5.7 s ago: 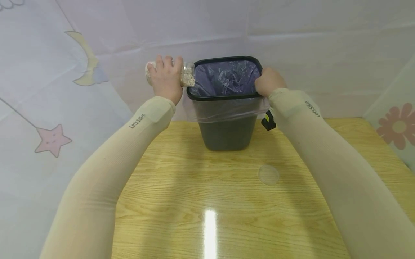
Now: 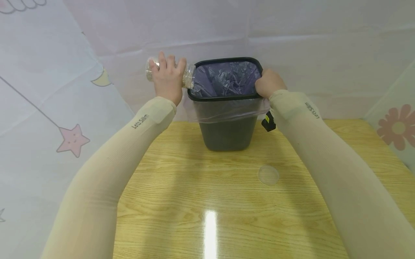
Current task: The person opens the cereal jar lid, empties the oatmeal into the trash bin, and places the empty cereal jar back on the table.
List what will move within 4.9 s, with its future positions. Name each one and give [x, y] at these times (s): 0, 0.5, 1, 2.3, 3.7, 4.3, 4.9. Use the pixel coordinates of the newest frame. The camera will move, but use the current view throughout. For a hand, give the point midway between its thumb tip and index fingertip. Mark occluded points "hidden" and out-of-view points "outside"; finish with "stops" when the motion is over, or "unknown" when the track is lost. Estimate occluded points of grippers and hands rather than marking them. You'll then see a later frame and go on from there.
clear cereal jar: [170, 73] [169, 72] [170, 72] [171, 72] [173, 70] [175, 68] [182, 64]
left hand: [180, 70] [179, 70] [180, 71] [182, 70] [183, 68] [185, 66] [192, 61]

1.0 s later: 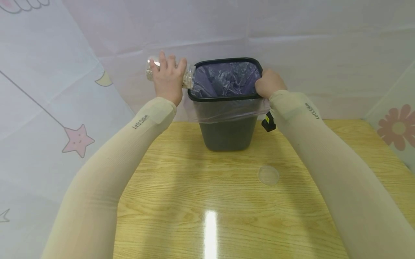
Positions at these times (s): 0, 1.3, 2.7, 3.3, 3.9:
clear cereal jar: [171, 73] [172, 72] [173, 70] [175, 68] [182, 65]
left hand: [180, 72] [182, 71] [183, 68] [185, 67] [192, 61]

